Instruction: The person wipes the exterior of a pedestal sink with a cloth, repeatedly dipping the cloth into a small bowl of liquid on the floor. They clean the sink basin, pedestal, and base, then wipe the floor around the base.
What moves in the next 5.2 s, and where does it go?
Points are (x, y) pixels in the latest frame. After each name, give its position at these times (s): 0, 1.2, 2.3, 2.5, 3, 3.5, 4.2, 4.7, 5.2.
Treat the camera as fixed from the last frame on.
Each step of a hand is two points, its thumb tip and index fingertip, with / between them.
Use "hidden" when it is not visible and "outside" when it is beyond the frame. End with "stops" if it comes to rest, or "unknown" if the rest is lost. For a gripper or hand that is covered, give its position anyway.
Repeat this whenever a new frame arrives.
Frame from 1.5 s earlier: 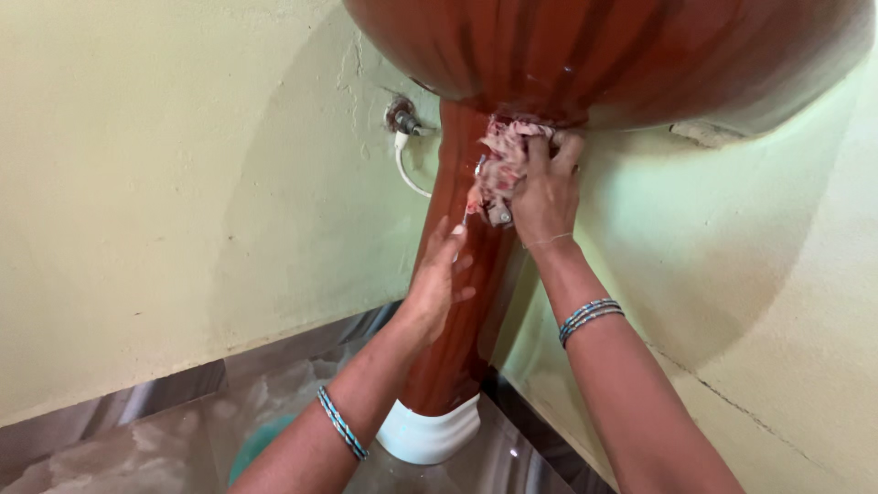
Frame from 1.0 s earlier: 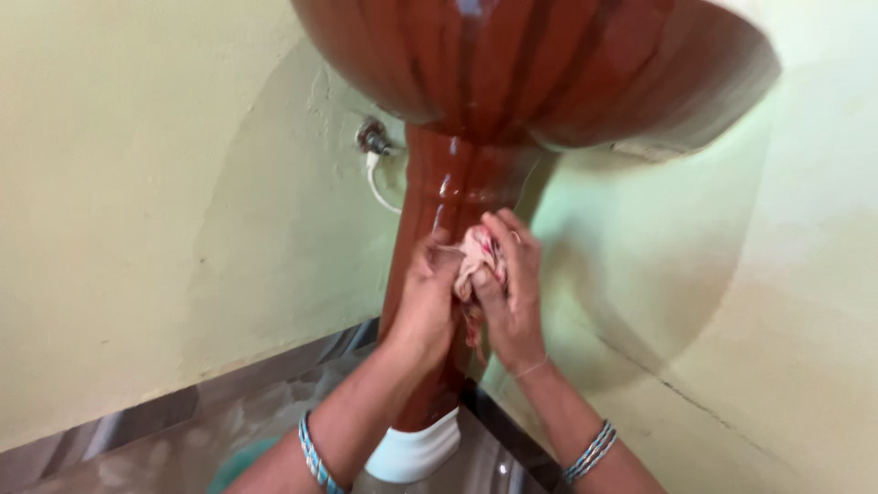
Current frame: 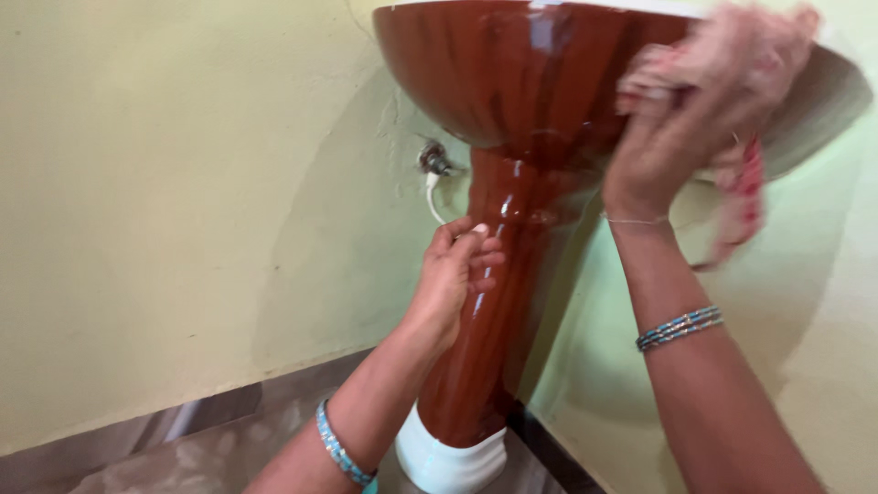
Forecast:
pink and red patterned cloth: (713, 69) (509, 409) (576, 256) (691, 123) (555, 158) (575, 147) (484, 107) (527, 175) (601, 188)
left hand: (479, 231)/(472, 219) (502, 296)/(540, 334) (547, 244)/(560, 261) (524, 223)/(541, 179) (481, 212)/(501, 190) (458, 213)/(478, 196) (469, 215)/(483, 204) (439, 249)/(444, 244) (419, 257)/(427, 253)
right hand: (668, 83)/(761, 37) (526, 400)/(485, 378) (579, 271)/(588, 240) (690, 139)/(718, 124) (564, 174)/(565, 163) (604, 146)/(599, 135) (462, 144)/(446, 109) (551, 193)/(544, 162) (622, 174)/(627, 163)

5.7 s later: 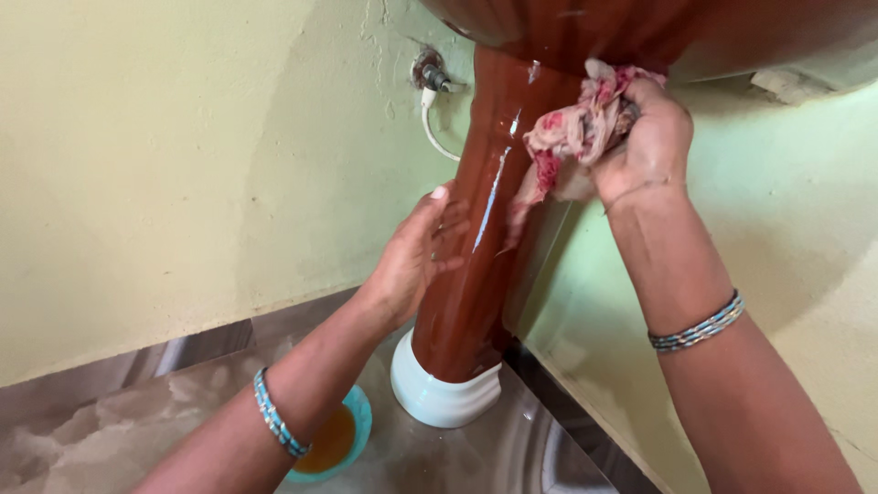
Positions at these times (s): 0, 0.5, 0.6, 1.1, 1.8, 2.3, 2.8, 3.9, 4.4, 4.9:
pink and red patterned cloth: (583, 123) (479, 259) (485, 246) (577, 173) (595, 107) (475, 120) (597, 164) (472, 313) (561, 190) (482, 353)
left hand: (436, 192)/(451, 186) (477, 227)/(483, 221) (474, 222)/(482, 217) (573, 169)/(591, 166) (410, 202)/(425, 197) (414, 228)/(432, 228) (410, 246)/(428, 244) (424, 292)/(431, 294) (421, 303)/(426, 304) (431, 333)/(429, 329)
right hand: (628, 81)/(621, 67) (487, 242)/(491, 240) (498, 230)/(500, 225) (602, 186)/(586, 172) (611, 112)/(656, 96) (485, 141)/(473, 128) (589, 177)/(613, 161) (460, 330)/(445, 323) (586, 170)/(597, 159) (483, 345)/(481, 338)

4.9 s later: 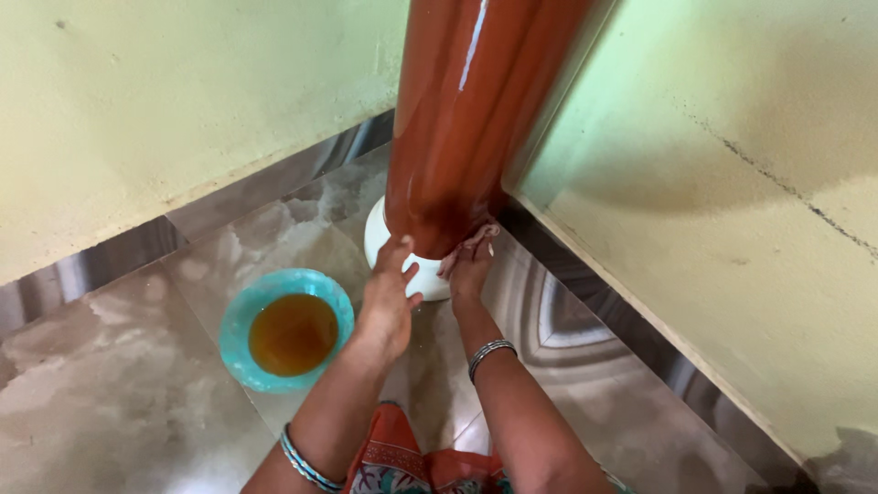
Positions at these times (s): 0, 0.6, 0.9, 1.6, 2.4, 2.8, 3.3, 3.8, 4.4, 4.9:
pink and red patterned cloth: (471, 247) (538, 64) (503, 152) (462, 239) outside (455, 30) (458, 200) (501, 99) (459, 250) (505, 218)
left hand: (405, 244)/(401, 233) (406, 235)/(398, 228) (390, 238)/(380, 235) (376, 245)/(364, 238) (387, 193)/(379, 179) (388, 174)/(373, 167) (383, 201)/(380, 191) (399, 276)/(406, 276) (393, 298)/(400, 301) (391, 300)/(402, 303)
right hand: (471, 237)/(468, 228) (616, 24)/outside (464, 170)/(523, 142) (484, 216)/(486, 215) outside (465, 91)/(422, 47) (461, 211)/(459, 193) (499, 150)/(497, 104) (454, 269)/(439, 260) (504, 222)/(512, 202)

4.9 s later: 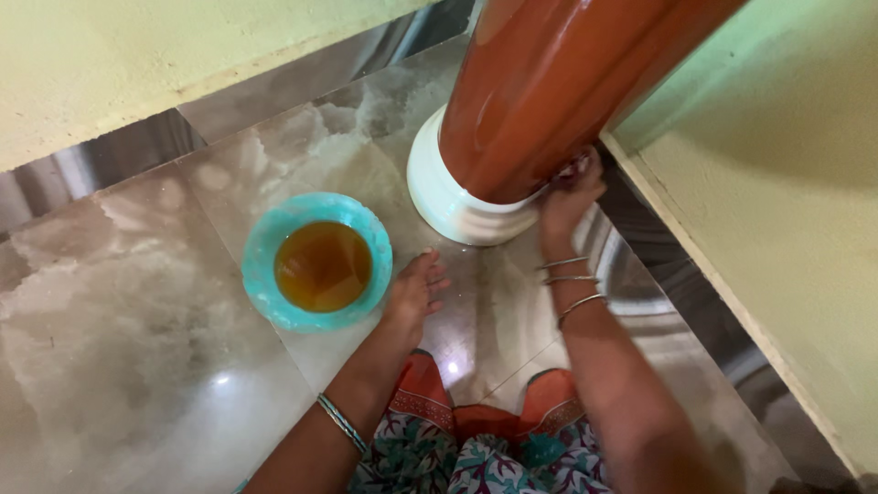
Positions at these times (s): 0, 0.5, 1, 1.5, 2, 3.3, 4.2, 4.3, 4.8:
pink and red patterned cloth: (572, 169) (512, 214) (546, 215) (431, 229) (530, 235) (457, 248) (507, 211) (479, 218) (420, 218)
left hand: (428, 253)/(437, 256) (427, 249)/(435, 251) (421, 251)/(429, 256) (419, 245)/(430, 248) (428, 243)/(433, 244) (414, 243)/(428, 247) (426, 247)/(434, 249) (426, 243)/(430, 243) (366, 212)/(378, 209)
right hand: (569, 174)/(583, 149) (510, 211)/(515, 208) (544, 214)/(554, 202) (434, 229)/(442, 220) (560, 205)/(557, 200) (471, 275)/(462, 262) (530, 201)/(534, 198) (485, 212)/(497, 208) (449, 181)/(433, 164)

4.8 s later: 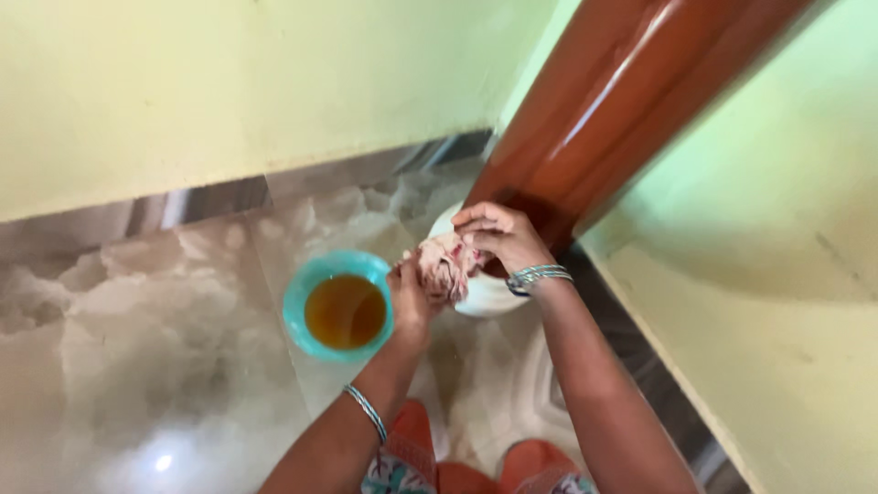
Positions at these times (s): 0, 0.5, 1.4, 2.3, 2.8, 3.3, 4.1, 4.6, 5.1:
pink and red patterned cloth: (446, 265) (467, 174) (502, 185) (495, 161) (491, 150) (484, 226) (453, 198) (477, 267) (566, 261)
left hand: (406, 257)/(412, 257) (423, 187)/(470, 169) (435, 218)/(453, 215) (460, 223)/(460, 217) (437, 233)/(439, 227) (446, 277)/(452, 272) (436, 280)/(442, 282) (455, 284)/(462, 285) (452, 293)/(456, 294)
right hand: (472, 239)/(462, 226) (460, 201)/(450, 166) (505, 219)/(495, 176) unknown

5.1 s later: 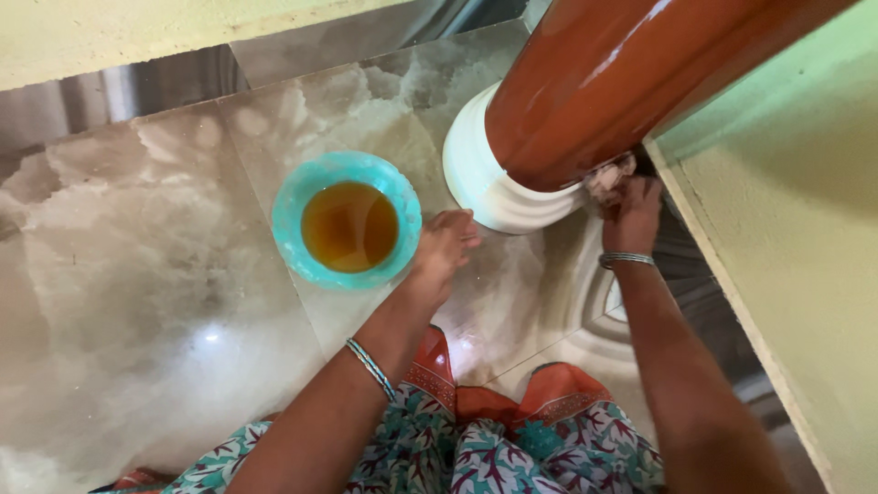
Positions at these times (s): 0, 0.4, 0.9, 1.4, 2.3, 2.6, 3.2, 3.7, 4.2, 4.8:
pink and red patterned cloth: (609, 178) (567, 207) (463, 149) (445, 137) (609, 196) (536, 237) (446, 189) (415, 154) (504, 29) (511, 91)
turquoise plastic bowl: (346, 220) (346, 220) (346, 220) (356, 217) (310, 218) stops
left hand: (467, 215)/(471, 216) (467, 235)/(470, 234) (386, 167)/(373, 149) (298, 201)/(295, 195) (347, 161)/(328, 132) (410, 190)/(411, 177) (404, 135)/(410, 142) (398, 133)/(409, 130) (346, 89)/(354, 95) (336, 155)/(333, 135)
right hand: (606, 205)/(616, 187) (532, 222)/(564, 210) (465, 186)/(461, 153) (442, 175)/(433, 153) (608, 224)/(608, 196) (548, 222)/(535, 227) (473, 158)/(464, 150) (437, 155)/(449, 105) (501, 102)/(490, 59) (476, 136)/(493, 100)

